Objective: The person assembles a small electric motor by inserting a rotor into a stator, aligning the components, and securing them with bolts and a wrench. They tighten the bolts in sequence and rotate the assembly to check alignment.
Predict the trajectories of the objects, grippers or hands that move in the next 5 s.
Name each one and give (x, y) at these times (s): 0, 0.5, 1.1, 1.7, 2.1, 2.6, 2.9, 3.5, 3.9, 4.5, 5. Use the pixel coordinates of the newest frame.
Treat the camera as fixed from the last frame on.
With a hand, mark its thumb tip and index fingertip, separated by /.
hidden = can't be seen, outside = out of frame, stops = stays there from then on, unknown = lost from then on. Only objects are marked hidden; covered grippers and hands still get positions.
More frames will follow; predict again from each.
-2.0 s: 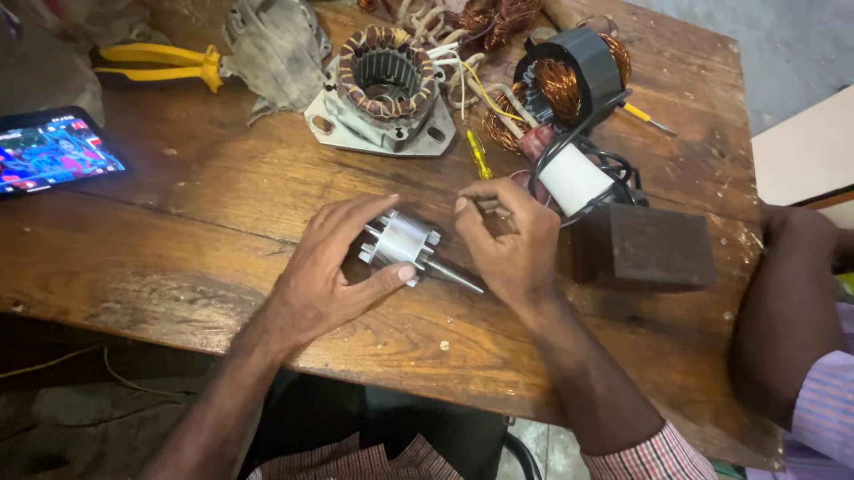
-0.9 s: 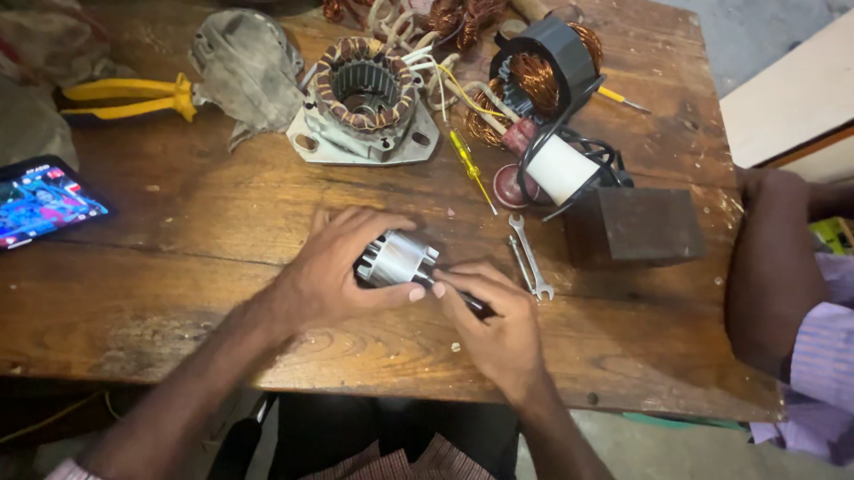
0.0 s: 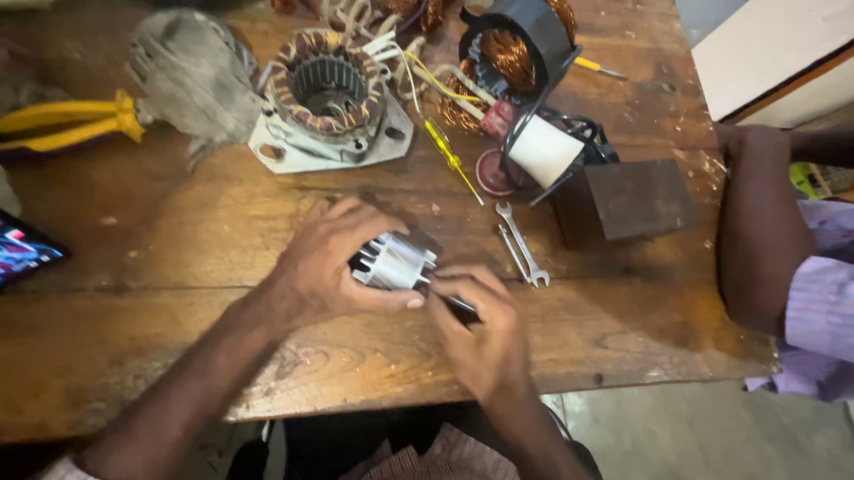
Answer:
silver motor rotor with shaft: (395, 263) (406, 268) (413, 274) (419, 284) (423, 286) (423, 286) (427, 284) (431, 282) (417, 283) (373, 345) (351, 361)
left hand: (411, 311)/(399, 236) (420, 313)/(413, 245) (414, 308)/(409, 244) (414, 307)/(408, 246) (412, 309)/(411, 246) (414, 308)/(413, 248) (419, 307)/(416, 247) (419, 306)/(411, 248) (402, 313)/(405, 250) (344, 401)/(323, 285) (348, 390)/(325, 293)
right hand: (431, 299)/(435, 284) (438, 304)/(442, 287) (437, 309)/(443, 294) (435, 309)/(441, 296) (441, 315)/(448, 302) (437, 312)/(444, 299) (437, 313)/(441, 301) (438, 314)/(444, 303) (469, 310)/(468, 295) (479, 309)/(483, 293) (497, 303)/(498, 282)

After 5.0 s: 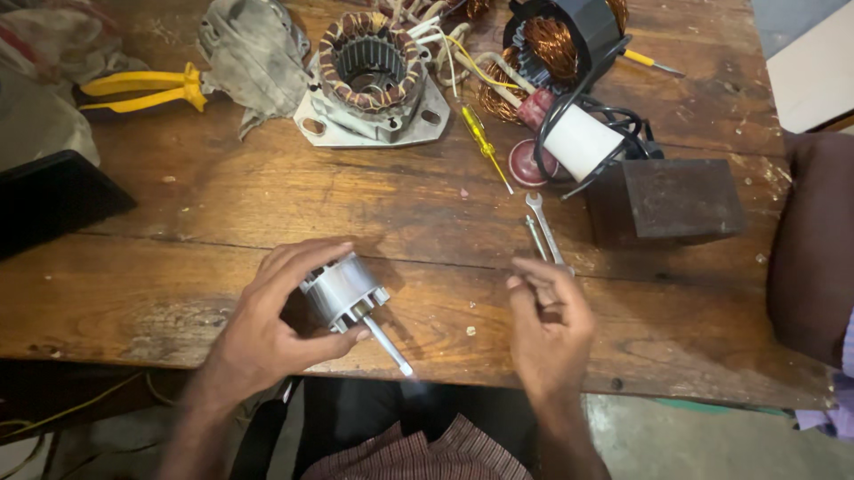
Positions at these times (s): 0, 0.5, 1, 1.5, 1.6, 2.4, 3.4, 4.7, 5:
silver motor rotor with shaft: (344, 291) (370, 269) (363, 270) (362, 272) (362, 272) (362, 272) (383, 238) (388, 249) (387, 256)
grey cloth rag: (256, 61) (256, 61) (256, 61) (261, 54) (261, 58) (410, 356) (425, 295) (502, 315) (600, 275)
left hand: (360, 341)/(346, 245) (407, 299)/(376, 220) (388, 271)/(351, 207) (263, 76)/(237, 50) (253, 56)/(236, 43) (379, 374)/(387, 317) (403, 289)/(389, 202) (407, 284)/(385, 201) (415, 276)/(383, 203)
right hand: (520, 277)/(523, 255) (392, 316)/(399, 292) (429, 298)/(422, 284) (443, 311)/(455, 282) (450, 309)/(464, 276) (461, 369)/(489, 306) (424, 274)/(437, 250) (514, 301)/(531, 290) (496, 303)/(512, 273)

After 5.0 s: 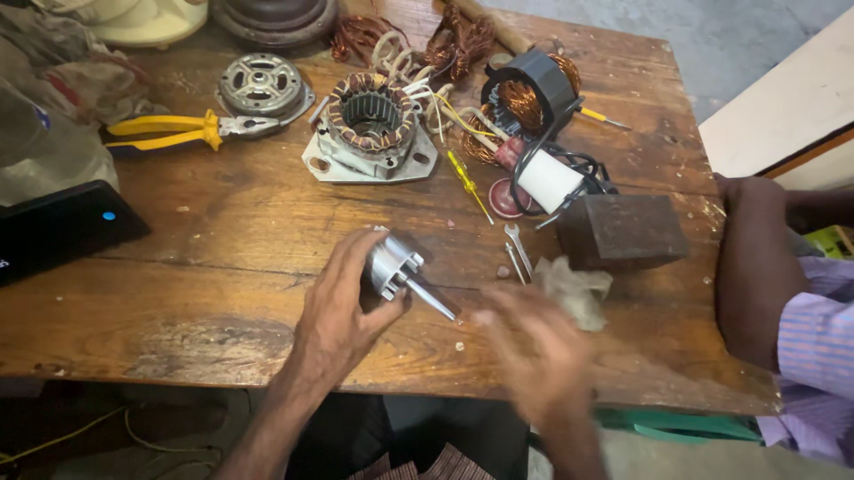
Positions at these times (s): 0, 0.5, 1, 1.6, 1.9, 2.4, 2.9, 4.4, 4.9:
silver motor rotor with shaft: (392, 267) (395, 284) (463, 306) (468, 298) (477, 311) (504, 338) (493, 320) (395, 235) (363, 221)
motor stator in triangular metal housing: (368, 128) (368, 128) (368, 128) (369, 139) (378, 209) (382, 257) (385, 258) (380, 257) (379, 257)
left hand: (407, 297)/(380, 230) (405, 303)/(379, 239) (371, 213)/(376, 206) (370, 194)/(381, 195) (371, 270)/(387, 263) (326, 347)/(302, 310) (398, 317)/(329, 227) (396, 320)/(333, 225) (395, 320)/(336, 226)
right hand: (482, 315)/(495, 288) (431, 323)/(436, 301) (481, 324)/(489, 313) (491, 326)/(497, 312) (529, 338)/(529, 322) (585, 366)/(571, 345) (565, 370)/(566, 345) (519, 168)/(470, 208) (407, 178)/(395, 213)

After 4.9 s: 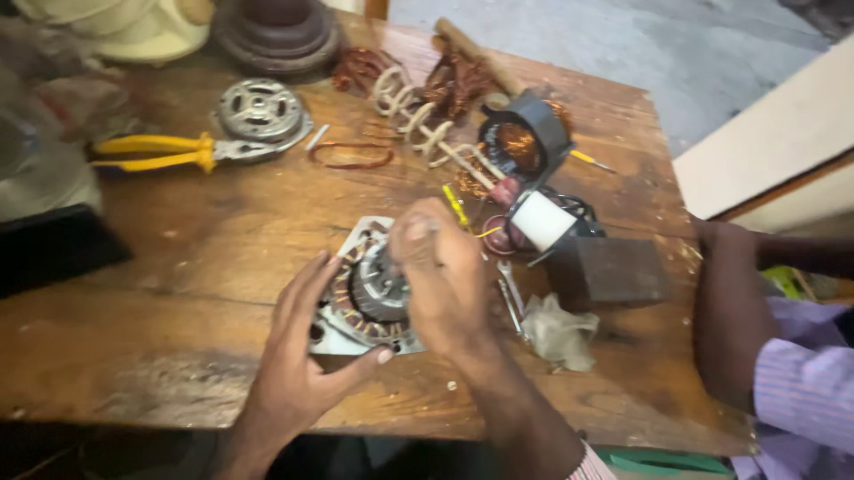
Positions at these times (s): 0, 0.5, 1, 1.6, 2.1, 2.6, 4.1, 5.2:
left hand: (388, 358)/(333, 260) (389, 355)/(332, 257) (389, 355)/(331, 257) (385, 354)/(329, 259) (386, 357)/(333, 263) (385, 353)/(334, 262) (547, 466)/(569, 424) (302, 148)/(234, 76)
right hand: (415, 225)/(397, 254) (378, 239)/(378, 251) (374, 266)/(354, 261) (366, 284)/(355, 266) (394, 291)/(388, 282) (396, 294)/(394, 254) (396, 295)/(395, 269) (380, 289)/(391, 265)

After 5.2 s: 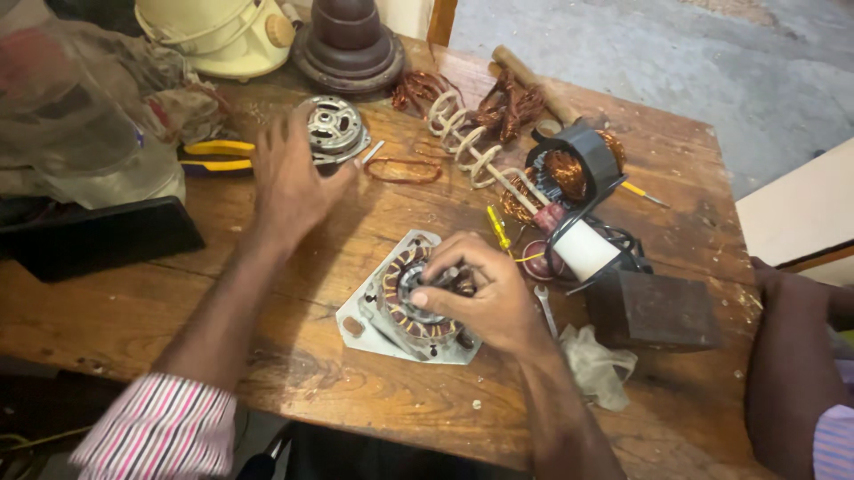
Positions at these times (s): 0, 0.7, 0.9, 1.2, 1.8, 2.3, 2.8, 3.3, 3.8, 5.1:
round slotted metal motor end cover: (330, 129) (337, 102) (349, 80) (419, 244) (441, 296) (426, 293) (434, 291) (433, 287) (431, 291) (416, 301)
left hand: (359, 161)/(308, 93) (365, 136)/(305, 45) (387, 131)/(294, 25) (450, 318)/(351, 169) (485, 351)/(405, 237) (458, 348)/(390, 239) (479, 340)/(404, 245) (466, 349)/(405, 265) (456, 357)/(395, 267) (450, 362)/(369, 278)
right hand: (417, 301)/(430, 279) (410, 311)/(419, 283) (423, 301)/(422, 260) (486, 261)/(461, 215) (508, 231)/(458, 212) (492, 234)/(444, 222) (486, 239)/(447, 224) (467, 244)/(451, 231) (464, 240)/(454, 240) (469, 230)/(451, 242)

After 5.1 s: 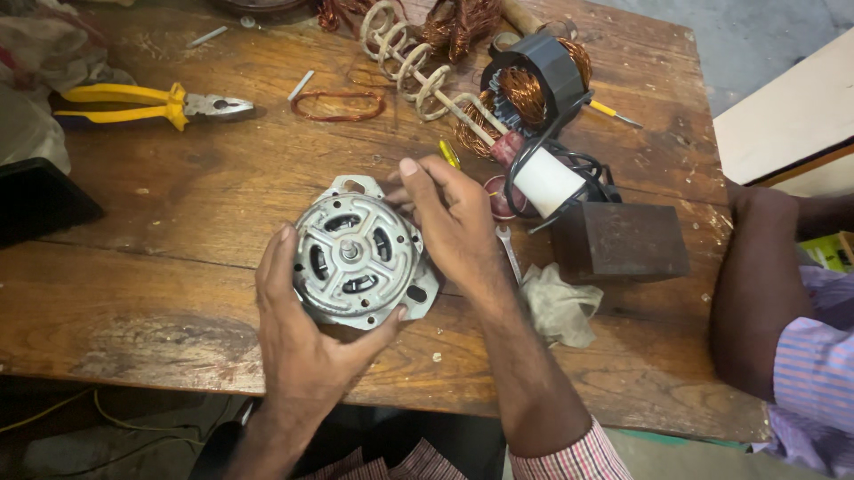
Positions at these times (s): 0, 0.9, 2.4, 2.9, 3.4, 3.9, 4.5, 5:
long steel bolt: hidden hidden hidden hidden hidden (509, 293) (501, 277) (390, 340)
left hand: (399, 316)/(286, 234) (318, 266)/(292, 223) (324, 247)/(276, 194) (316, 250)/(273, 202) (373, 332)/(307, 263) (382, 343)/(324, 263) (340, 350)/(301, 330) (373, 353)/(364, 335)
right hand: (407, 169)/(391, 184) (441, 141)/(423, 110) (387, 206)/(387, 158) (386, 200)/(380, 160) (457, 150)/(447, 140) (477, 215)/(483, 204) (484, 285)/(495, 249) (407, 348)/(424, 333)

